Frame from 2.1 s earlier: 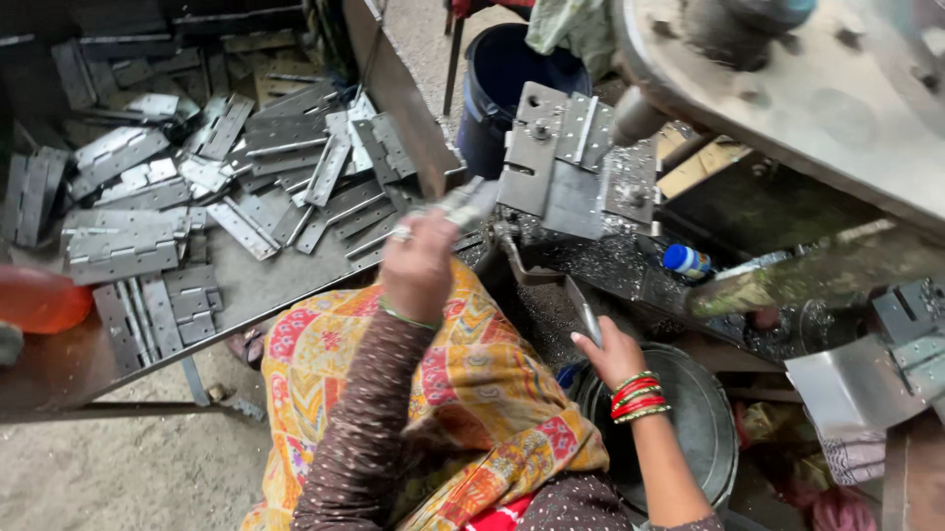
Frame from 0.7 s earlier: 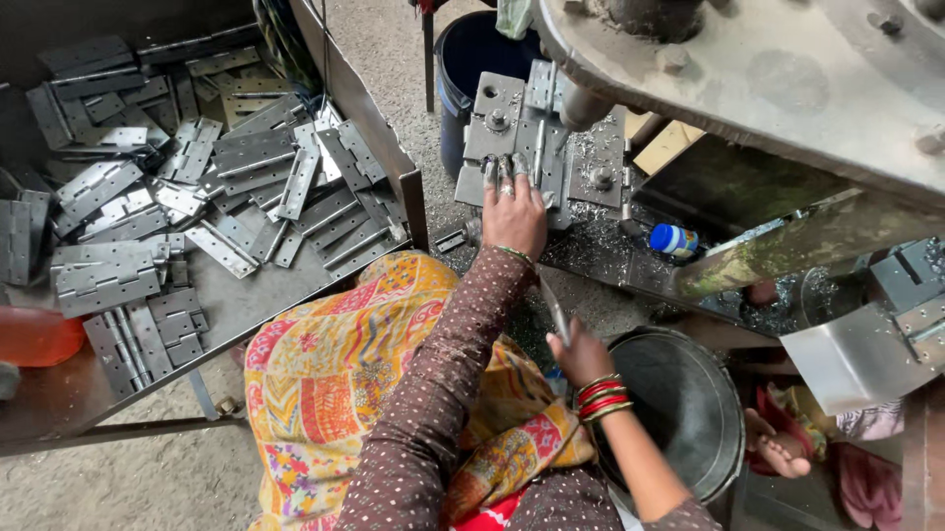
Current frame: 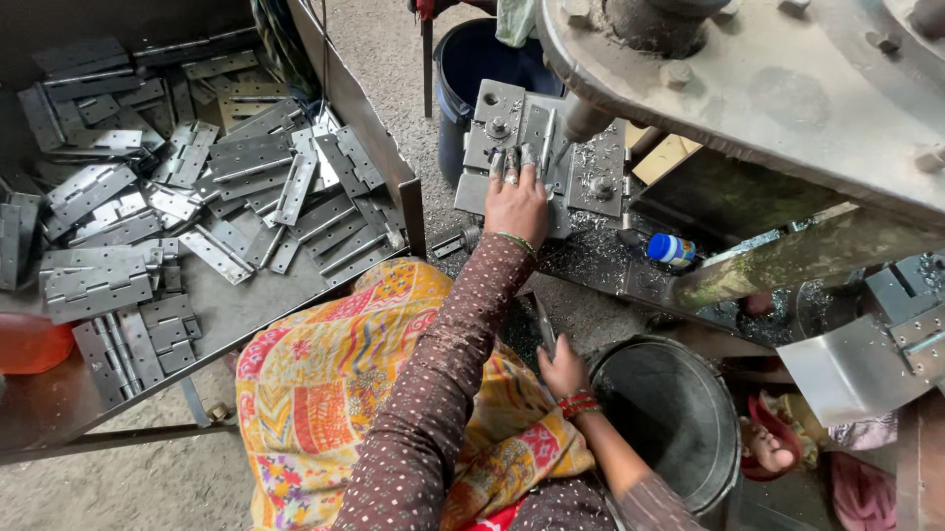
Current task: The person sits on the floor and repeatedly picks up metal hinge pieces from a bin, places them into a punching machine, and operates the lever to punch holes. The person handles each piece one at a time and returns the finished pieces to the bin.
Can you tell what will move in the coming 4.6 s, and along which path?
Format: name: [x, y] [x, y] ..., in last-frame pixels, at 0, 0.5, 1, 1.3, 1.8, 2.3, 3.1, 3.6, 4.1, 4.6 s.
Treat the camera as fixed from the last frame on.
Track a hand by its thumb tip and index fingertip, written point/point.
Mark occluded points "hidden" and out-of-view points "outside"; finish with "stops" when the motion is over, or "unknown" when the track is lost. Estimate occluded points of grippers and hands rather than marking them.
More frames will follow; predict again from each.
metal machine lever: [543, 326] [557, 315] [555, 317] [543, 320] [560, 299] [559, 301] [553, 319] [556, 306] [553, 322] [541, 321]
steel hinge: [546, 145] [550, 128] [548, 123] [548, 118] [546, 214] [500, 194] [546, 177] [540, 172] [540, 186] [543, 181]
left hand: [537, 191]/[531, 184] [534, 169]/[534, 165] [532, 164]/[529, 163] [532, 161]/[530, 156] [533, 255]/[532, 229] [560, 189]/[554, 172] [536, 209]/[530, 198] [535, 211]/[529, 197] [531, 216]/[523, 207] [532, 226]/[526, 213]
right hand: [540, 343]/[561, 338] [551, 340]/[570, 345] [547, 346]/[564, 349] [534, 342]/[550, 337] [570, 313]/[590, 299] [570, 319]/[586, 306] [546, 339]/[566, 337] [546, 336]/[563, 333] [546, 341]/[559, 344] [535, 339]/[551, 333]

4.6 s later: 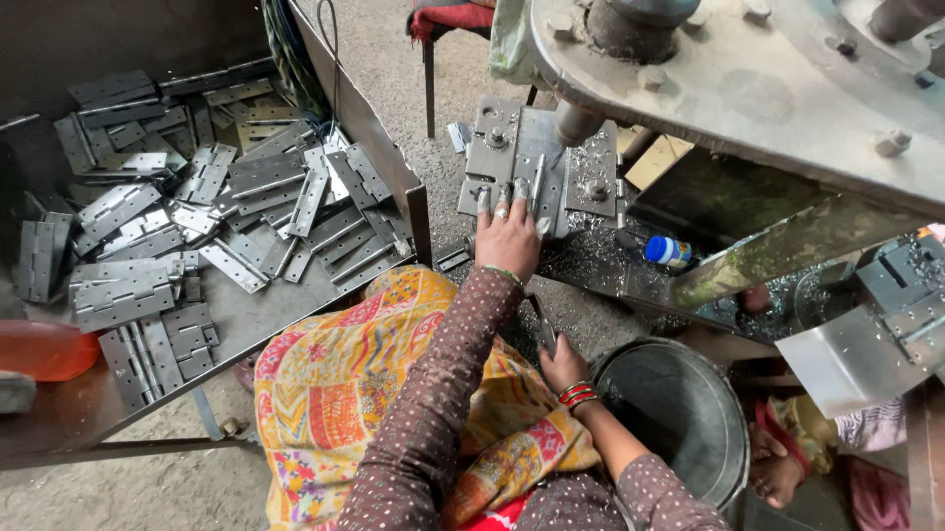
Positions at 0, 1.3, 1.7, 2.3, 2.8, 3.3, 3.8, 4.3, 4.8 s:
metal machine lever: [543, 326] [546, 327] [549, 328] [554, 283] [566, 291] stops
steel hinge: [539, 189] [540, 152] [543, 133] hidden hidden hidden hidden [556, 117] [556, 117]
left hand: [530, 231]/[524, 219] [528, 207]/[525, 194] [532, 181]/[528, 173] [354, 280]/[344, 261] [296, 284]/[306, 270] [308, 281]/[312, 267] [376, 296]/[382, 283] [351, 292]/[361, 281] [332, 306]/[340, 298]
right hand: [539, 345]/[554, 340] [541, 346]/[554, 345] [543, 344]/[561, 346] [555, 303]/[572, 286] [520, 428]/[520, 383] outside outside outside outside

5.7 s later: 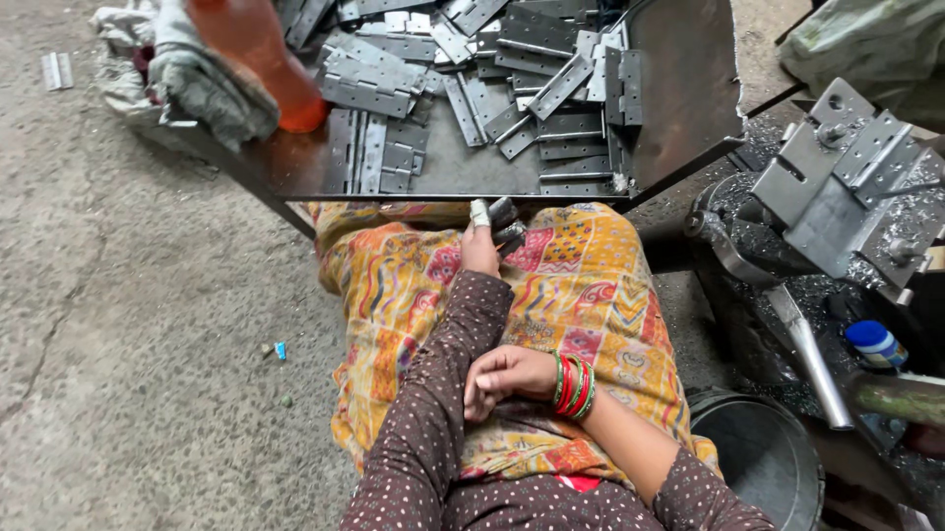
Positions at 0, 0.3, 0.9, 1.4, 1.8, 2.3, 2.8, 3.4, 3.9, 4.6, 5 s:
left hand: [483, 209]/[499, 207] [481, 212]/[501, 210] [487, 217]/[500, 218] [477, 228]/[492, 227] [475, 230]/[490, 230] [473, 232]/[488, 231] [474, 231]/[491, 231] [479, 230]/[497, 230] [480, 232]/[497, 230] [481, 231]/[490, 226] [507, 229]/[508, 220]
right hand: [483, 383]/[472, 403] [485, 366]/[475, 389] [465, 371]/[454, 397] [454, 374]/[447, 387] [455, 384]/[447, 397] [452, 387]/[447, 404] [459, 391]/[450, 409] [456, 389]/[448, 409] [455, 387]/[444, 408] [449, 389]/[443, 410] [466, 384]/[460, 403]

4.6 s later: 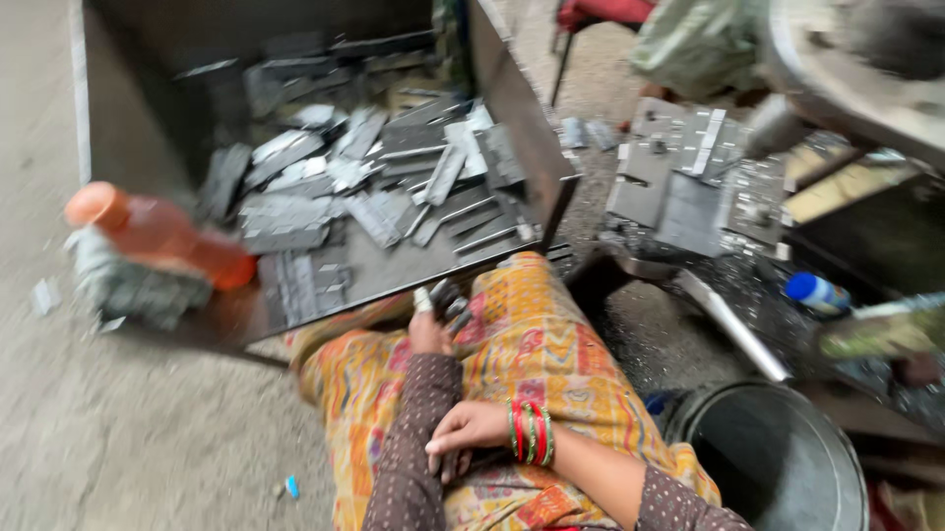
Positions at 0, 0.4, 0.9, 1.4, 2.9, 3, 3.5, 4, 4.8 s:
steel hinge: [285, 223] [285, 223] [285, 223] [286, 207] [394, 259] [416, 281] [476, 339] [592, 267] [568, 188]
left hand: [426, 294]/[436, 286] [449, 283]/[451, 274] [378, 276]/[368, 246] [297, 244]/[296, 215] [357, 250]/[364, 249] [381, 272]/[388, 269] [440, 329]/[451, 317] [537, 294]/[545, 287] [541, 209]/[548, 208]
right hand: [432, 449]/[436, 471] [446, 438]/[449, 459] [450, 413]/[453, 436] [441, 390]/[449, 413] [456, 337]/[448, 345] [471, 323]/[458, 328] [500, 363]/[501, 373] [600, 351]/[572, 334] [580, 340]/[560, 335]

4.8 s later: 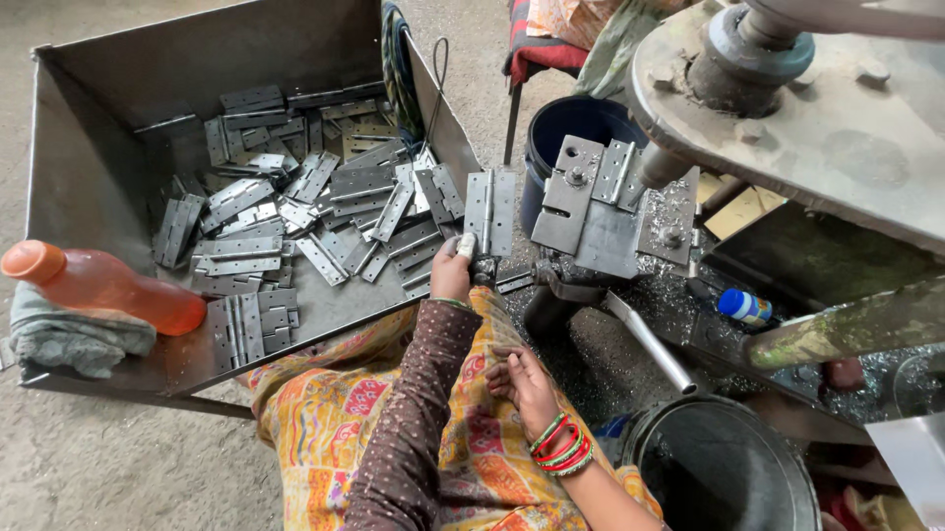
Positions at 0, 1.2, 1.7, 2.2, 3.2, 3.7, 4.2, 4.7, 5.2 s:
metal machine lever: [654, 347] [609, 343] [606, 351] [598, 358] [587, 361] [609, 331] [609, 335] [609, 339] [611, 347]
steel hinge: [490, 214] [596, 223] [595, 210] [603, 198] [608, 168] [602, 220] [607, 215] [587, 234] [601, 224]
left hand: [472, 235]/[479, 233] [589, 258]/[586, 240] [587, 253]/[589, 231] [588, 241]/[589, 227] [592, 206]/[592, 204] [584, 278]/[592, 259] [617, 235]/[612, 229] [595, 264]/[559, 223] [588, 252]/[587, 234]
right hand: [512, 354]/[496, 351] [611, 377]/[638, 369] [599, 384]/[623, 391] [588, 379]/[607, 385] [581, 383]/[598, 389] [630, 343]/[648, 330] [625, 343]/[646, 331] [615, 351]/[631, 345] [611, 365]/[629, 358]

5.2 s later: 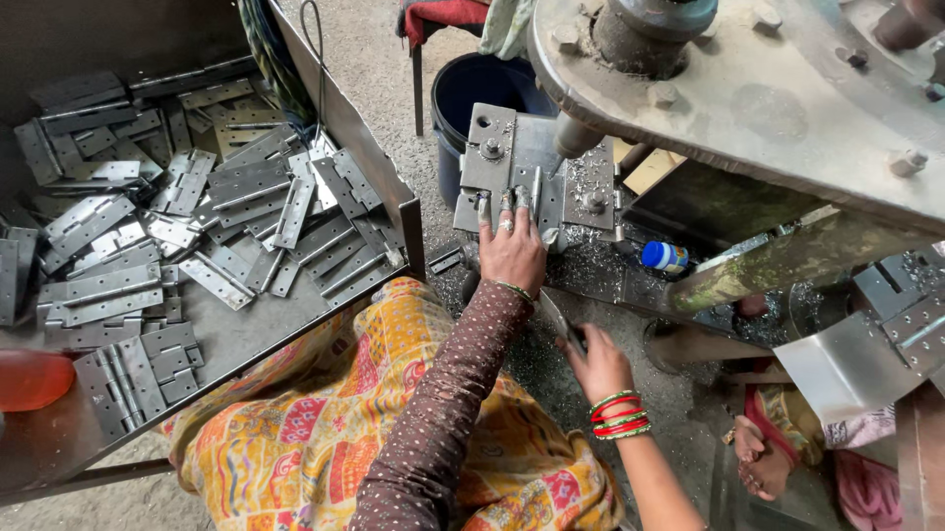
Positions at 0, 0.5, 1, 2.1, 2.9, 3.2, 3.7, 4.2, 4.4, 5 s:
metal machine lever: [563, 324] [553, 334] [547, 338] [550, 333] [624, 299] [634, 288] [627, 300] [614, 302] [599, 297] [592, 303]
steel hinge: [536, 204] [532, 199] [535, 178] [546, 136] [520, 151] stops
left hand: [528, 237]/[523, 217] [523, 243]/[522, 225] [525, 228]/[521, 213] [531, 189]/[529, 185] [252, 316]/[204, 317] [160, 388]/[118, 400] [188, 378]/[167, 371] [247, 346]/[232, 326] [263, 351]/[249, 332] [259, 347]/[254, 343]
right hand: [565, 345]/[581, 334] [552, 357]/[571, 350] [541, 354]/[557, 351] [545, 350]/[561, 349] [632, 279]/[635, 282] [640, 268]/[647, 278] [635, 278]/[636, 283] [625, 289]/[628, 288] [613, 286]/[617, 285] [602, 294]/[610, 295]

